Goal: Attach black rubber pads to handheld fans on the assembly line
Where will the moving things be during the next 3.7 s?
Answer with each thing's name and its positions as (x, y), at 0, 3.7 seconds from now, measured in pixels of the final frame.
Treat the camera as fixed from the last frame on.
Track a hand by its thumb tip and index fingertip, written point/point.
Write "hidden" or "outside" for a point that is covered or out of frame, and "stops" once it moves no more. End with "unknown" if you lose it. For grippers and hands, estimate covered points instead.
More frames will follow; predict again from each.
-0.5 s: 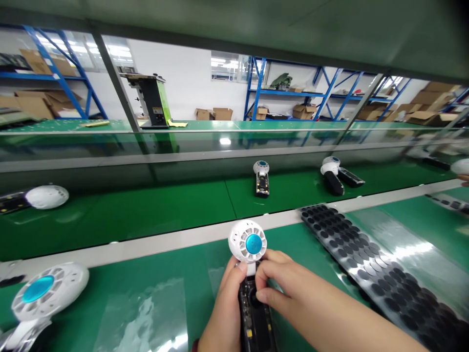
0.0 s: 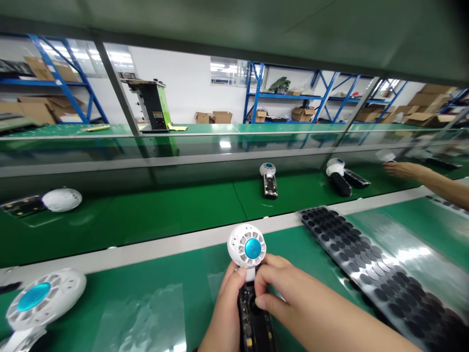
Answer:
white handheld fan with blue center and black handle: (251, 287) (263, 288)
right hand: (265, 299)/(264, 305) (292, 301)/(299, 316)

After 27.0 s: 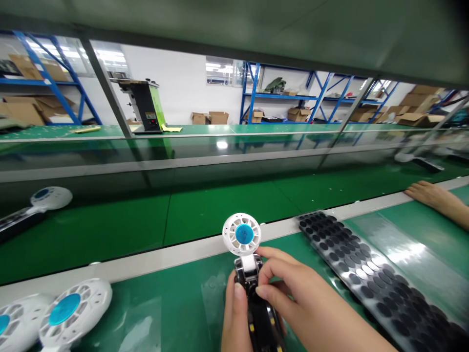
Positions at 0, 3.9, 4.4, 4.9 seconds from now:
white handheld fan with blue center and black handle: (251, 279) (286, 201) stops
white handheld fan with blue center and black handle: (31, 211) (258, 300) (251, 291) (260, 279)
left hand: (239, 281)/(245, 264) (263, 273)/(258, 275) (259, 273)/(258, 270) (245, 270)/(253, 260)

